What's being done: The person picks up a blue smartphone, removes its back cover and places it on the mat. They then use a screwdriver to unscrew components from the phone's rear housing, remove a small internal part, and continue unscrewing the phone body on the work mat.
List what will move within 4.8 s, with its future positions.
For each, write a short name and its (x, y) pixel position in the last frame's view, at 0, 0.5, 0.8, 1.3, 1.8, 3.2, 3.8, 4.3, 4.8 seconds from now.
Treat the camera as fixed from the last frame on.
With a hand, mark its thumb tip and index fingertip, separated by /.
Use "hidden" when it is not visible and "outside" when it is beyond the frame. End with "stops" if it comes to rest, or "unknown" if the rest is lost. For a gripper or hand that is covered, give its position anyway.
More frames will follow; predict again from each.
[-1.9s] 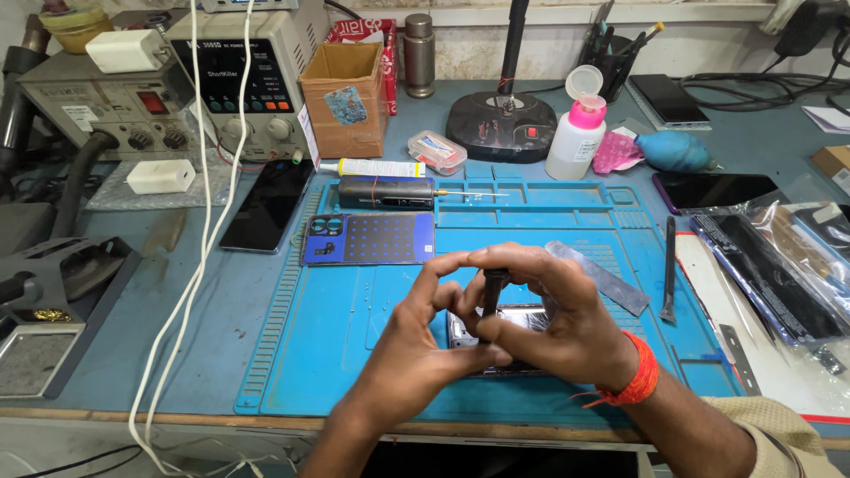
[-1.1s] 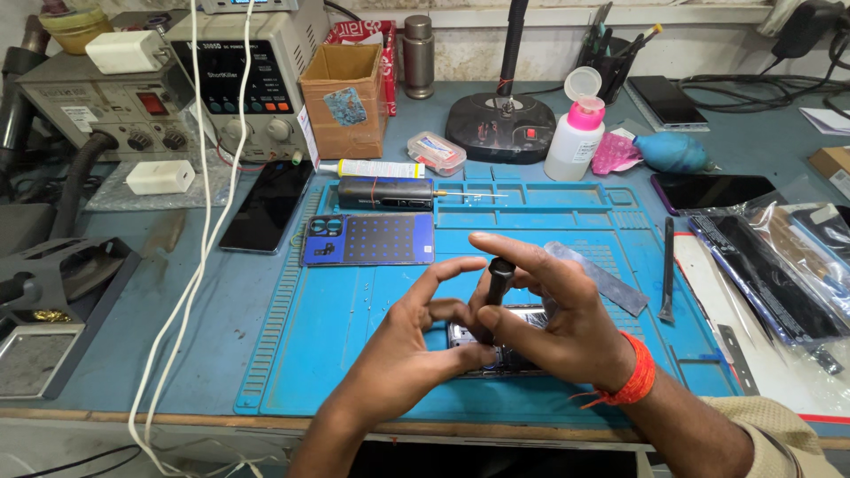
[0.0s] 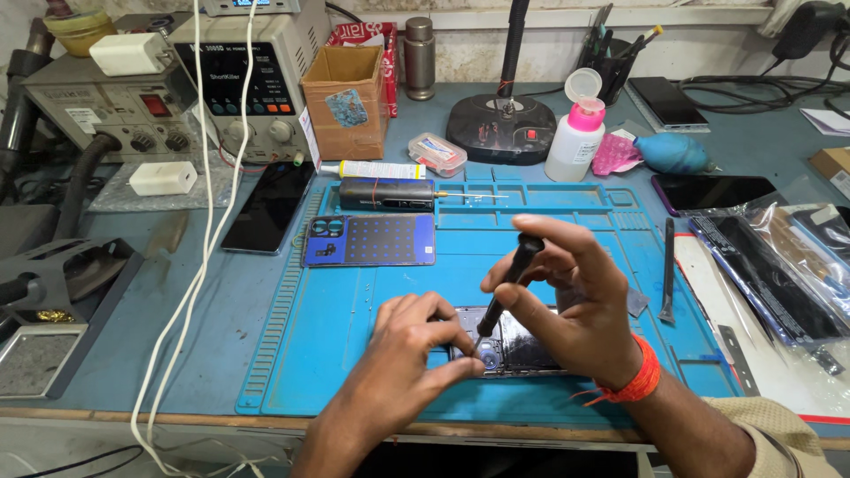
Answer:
black precision screwdriver: (503, 291) (528, 263) (530, 261) (519, 273) (492, 301) (522, 258) (514, 291) (488, 303) (485, 300)
left hand: (479, 372)/(468, 359) (392, 310)/(387, 298) (473, 387)/(463, 286) (472, 392)/(461, 299) (471, 391)/(464, 303) (465, 389)/(468, 301) (466, 390)/(465, 309) (468, 388)/(464, 303) (482, 333)/(469, 264)
right hand: (502, 292)/(522, 219) (528, 256)/(567, 191) (527, 255)/(567, 191) (512, 272)/(543, 207) (489, 307)/(501, 248) (526, 258)/(556, 194) (515, 288)/(538, 230) (489, 308)/(496, 252) (482, 312)/(483, 248)

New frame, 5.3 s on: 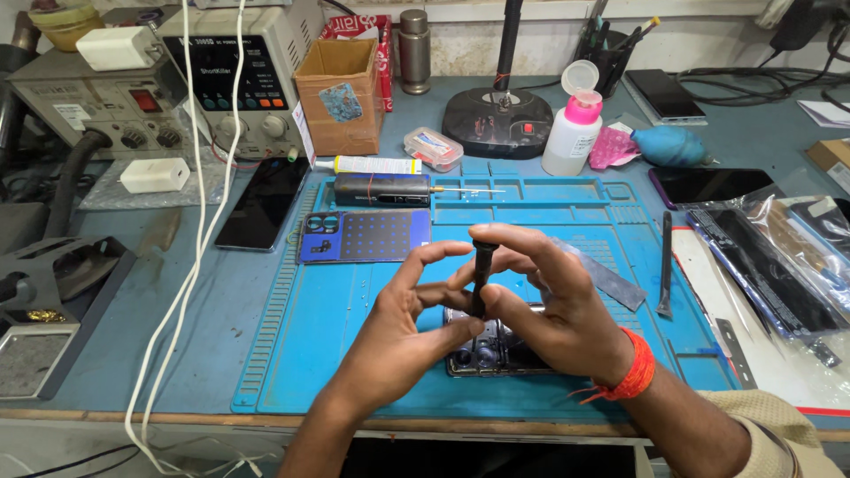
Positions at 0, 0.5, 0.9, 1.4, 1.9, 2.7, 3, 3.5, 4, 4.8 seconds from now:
black precision screwdriver: (479, 291) (482, 292) (480, 290) (480, 294) (486, 291) (513, 262) (510, 266) (511, 263) (529, 309) (521, 309)
left hand: (489, 333)/(474, 252) (491, 336)/(475, 248) (495, 338)/(477, 247) (501, 343)/(479, 257) (464, 367)/(458, 301) (366, 301)/(368, 289) (407, 324)/(370, 246) (387, 288)/(353, 231) (474, 391)/(474, 306) (483, 381)/(478, 302)
right hand: (484, 302)/(482, 235) (481, 300)/(479, 235) (478, 301)/(476, 234) (476, 300)/(477, 231) (486, 293)/(489, 230) (513, 264)/(541, 197) (511, 264)/(538, 196) (507, 264)/(531, 196) (522, 310)/(545, 250) (507, 315)/(530, 254)

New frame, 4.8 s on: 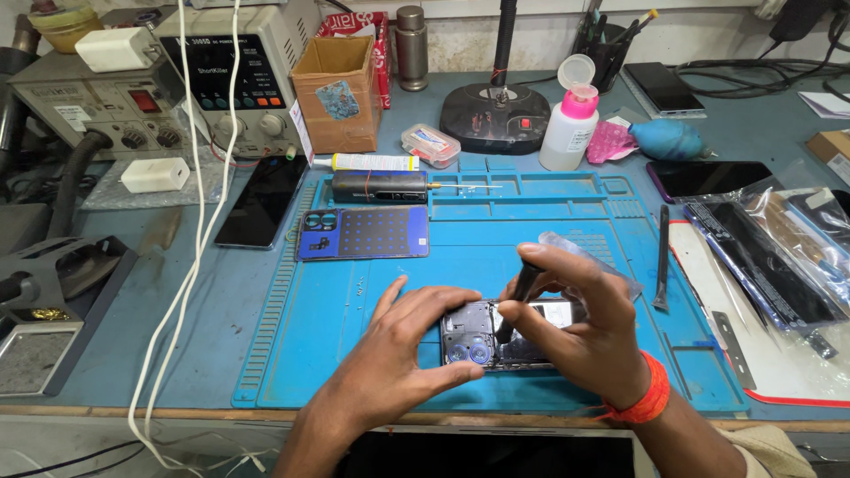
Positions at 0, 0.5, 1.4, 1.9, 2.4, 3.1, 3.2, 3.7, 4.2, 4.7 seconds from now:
black precision screwdriver: (515, 303) (510, 303) (515, 306) (515, 302) (514, 295) (528, 292) (530, 290) (572, 265) (605, 247) (601, 277)
left hand: (480, 375)/(474, 296) (526, 341)/(504, 252) (523, 357)/(517, 260) (514, 359)/(509, 249) (523, 368)/(518, 260) (495, 377)/(485, 343) (491, 368)/(480, 350) (372, 303)/(368, 297) (403, 320)/(394, 285) (469, 387)/(467, 286)
right hand: (503, 309)/(523, 248) (496, 321)/(518, 249) (499, 324)/(525, 254) (502, 318)/(528, 252) (503, 316)/(528, 243) (517, 307)/(558, 234) (520, 307)/(566, 232) (551, 276)/(639, 222) (595, 246)/(599, 203) (532, 329)/(519, 265)

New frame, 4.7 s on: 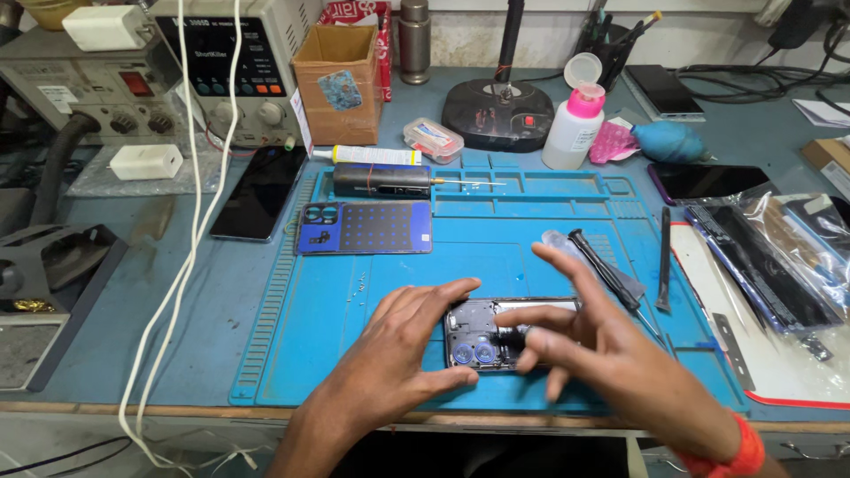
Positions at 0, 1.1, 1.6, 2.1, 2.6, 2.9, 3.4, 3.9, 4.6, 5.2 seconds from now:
black precision screwdriver: (611, 279) (611, 279) (611, 279) (611, 279) (611, 279) (611, 279) (611, 279) (611, 279) (611, 279) (607, 249)
black internal cover plate with two camera lenses: (473, 333) (470, 332) (466, 331) (469, 336) (463, 331) (451, 312) (447, 311) (440, 246) (460, 240) (460, 240)
left hand: (474, 386)/(474, 284) (473, 382)/(476, 284) (473, 382)/(481, 281) (452, 342)/(455, 268) (444, 337)/(439, 263) (437, 323)/(424, 253) (431, 318)/(422, 256) (422, 250)/(418, 192) (462, 252)/(460, 208) (522, 389)/(525, 331)
right hand: (540, 328)/(524, 264) (585, 298)/(500, 328) (567, 327)/(522, 305) (497, 386)/(503, 348) (491, 372)/(507, 365) (500, 375)/(509, 365) (518, 382)/(524, 370) (556, 353)/(558, 333) (651, 310)/(652, 290) (601, 255)/(608, 209)

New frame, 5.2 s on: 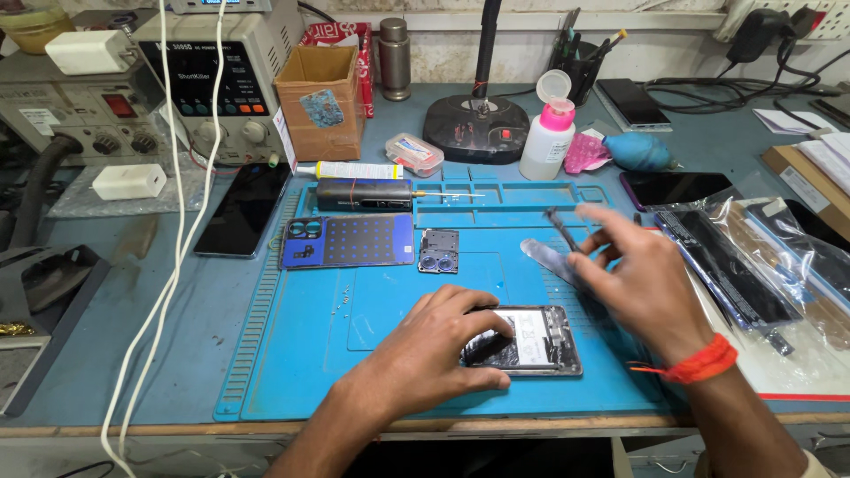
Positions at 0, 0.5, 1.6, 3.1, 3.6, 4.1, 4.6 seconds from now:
black precision screwdriver: (580, 255) (569, 245) (563, 253) (568, 244) (567, 246) (567, 250) (565, 254)
left hand: (503, 393)/(506, 337) (496, 392)/(499, 336) (544, 284)/(562, 217) (561, 282)/(567, 213) (562, 291)/(561, 230) (565, 300)/(563, 225) (562, 304)/(566, 225)
right hand: (575, 261)/(581, 217) (568, 256)/(604, 184) (559, 271)/(581, 205) (572, 238)/(587, 193) (568, 245)/(588, 194) (563, 250)/(586, 195) (564, 256)/(583, 199)

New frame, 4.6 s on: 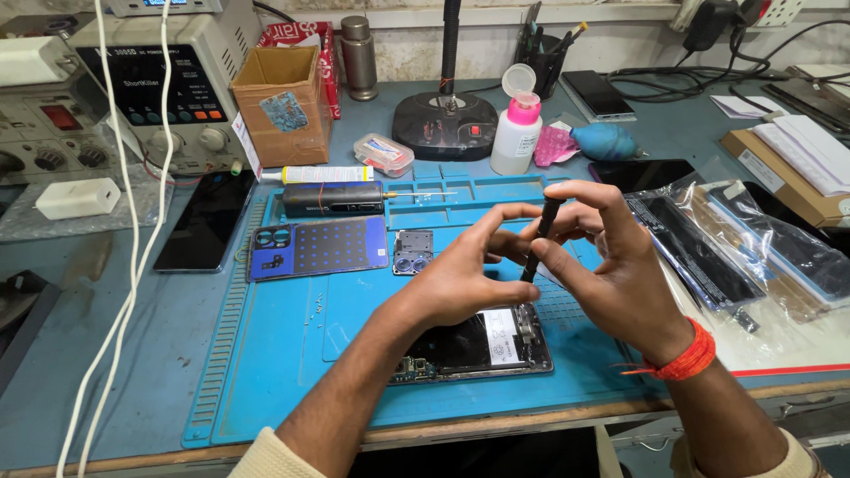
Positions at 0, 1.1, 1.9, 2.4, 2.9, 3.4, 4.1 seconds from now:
black precision screwdriver: (537, 248) (553, 244) (555, 248) (561, 252) (553, 249) (550, 250) (543, 251)
left hand: (537, 298)/(537, 219) (505, 302)/(502, 291) (479, 280)/(484, 271) (465, 264)/(472, 260) (521, 282)/(537, 240) (553, 294)/(549, 230) (547, 302)/(548, 218)
right hand: (536, 251)/(551, 192) (553, 249)/(577, 181) (547, 260)/(571, 195) (550, 250)/(589, 196) (554, 257)/(575, 200) (536, 267)/(563, 205) (540, 255)/(556, 198)

